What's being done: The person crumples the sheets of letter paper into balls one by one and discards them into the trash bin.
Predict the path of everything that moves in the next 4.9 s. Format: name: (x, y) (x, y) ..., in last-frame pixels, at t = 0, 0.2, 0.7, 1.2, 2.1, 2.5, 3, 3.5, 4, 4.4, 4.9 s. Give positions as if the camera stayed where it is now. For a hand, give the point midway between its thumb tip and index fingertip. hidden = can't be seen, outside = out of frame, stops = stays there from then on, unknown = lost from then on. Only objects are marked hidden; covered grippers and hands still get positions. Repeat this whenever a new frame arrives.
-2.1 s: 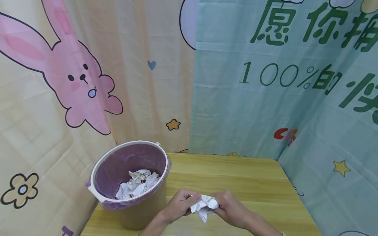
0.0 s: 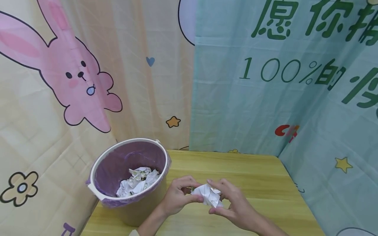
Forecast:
crumpled white letter paper: (208, 195) (207, 194) (208, 186) (210, 197) (211, 188) (213, 180) (206, 185) (205, 187) (209, 187) (208, 191) (206, 196)
left hand: (202, 195) (202, 197) (206, 186) (207, 194) (205, 184) (207, 181) (204, 183) (203, 183) (206, 185) (205, 184) (201, 196)
right hand: (207, 198) (207, 197) (212, 187) (211, 198) (212, 186) (214, 180) (209, 192) (207, 193) (212, 193) (212, 198) (210, 198)

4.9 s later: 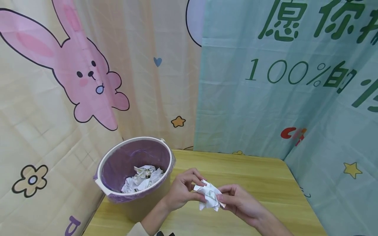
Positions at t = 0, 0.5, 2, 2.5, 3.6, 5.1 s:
crumpled white letter paper: (209, 195) (210, 188) (209, 187) (208, 185) (211, 182) (209, 186)
left hand: (204, 195) (199, 189) (206, 187) (204, 186) (207, 182) (206, 189)
right hand: (213, 197) (208, 191) (209, 187) (207, 190) (211, 185) (210, 185)

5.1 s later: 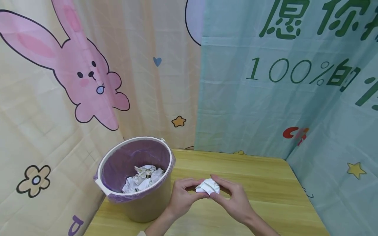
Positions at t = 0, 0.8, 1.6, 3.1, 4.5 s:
crumpled white letter paper: (209, 187) (211, 193) (213, 183) (200, 157) (166, 146)
left hand: (206, 190) (205, 195) (210, 185) (160, 159) (102, 165)
right hand: (210, 185) (207, 195) (209, 185) (198, 158) (163, 146)

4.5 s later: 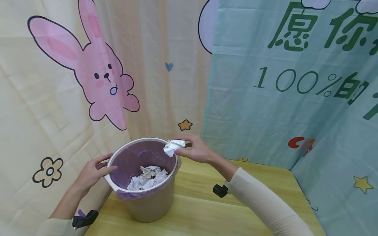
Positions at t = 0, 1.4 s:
crumpled white letter paper: (174, 147) (149, 170)

